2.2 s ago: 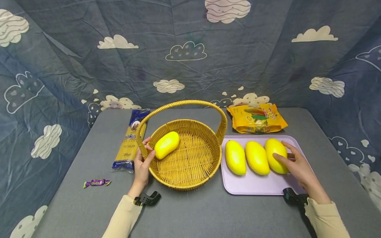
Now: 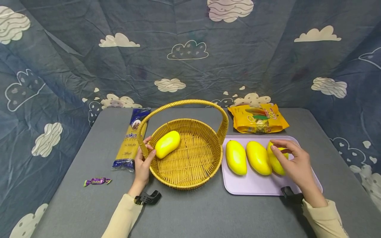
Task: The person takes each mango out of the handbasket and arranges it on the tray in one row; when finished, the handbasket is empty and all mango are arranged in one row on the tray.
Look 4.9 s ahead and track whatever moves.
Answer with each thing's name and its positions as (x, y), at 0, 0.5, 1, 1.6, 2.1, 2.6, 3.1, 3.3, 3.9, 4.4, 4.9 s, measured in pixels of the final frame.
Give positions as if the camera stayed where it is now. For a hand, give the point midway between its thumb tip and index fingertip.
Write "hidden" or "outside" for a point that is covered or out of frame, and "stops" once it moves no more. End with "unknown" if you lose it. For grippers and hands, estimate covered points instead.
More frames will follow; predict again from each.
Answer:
yellow mango: (167, 144) (167, 144) (167, 144) (167, 144) (167, 144) (167, 145) (167, 145) (167, 145) (168, 146) (171, 149) (173, 149)
right hand: (276, 145) (246, 146) (215, 146) (192, 143) (183, 136) (175, 134) (172, 137) (172, 138) (174, 142) (175, 146) (176, 145)

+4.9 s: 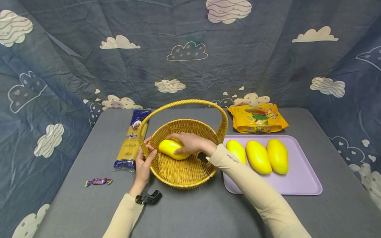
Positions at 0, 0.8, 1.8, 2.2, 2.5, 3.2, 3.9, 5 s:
yellow mango: (174, 149) (182, 157) (192, 146) (210, 145) (231, 142) (288, 135) (301, 147) (300, 158)
right hand: (176, 145) (183, 154) (198, 147) (220, 147) (242, 145) (298, 136) (313, 143) (310, 153)

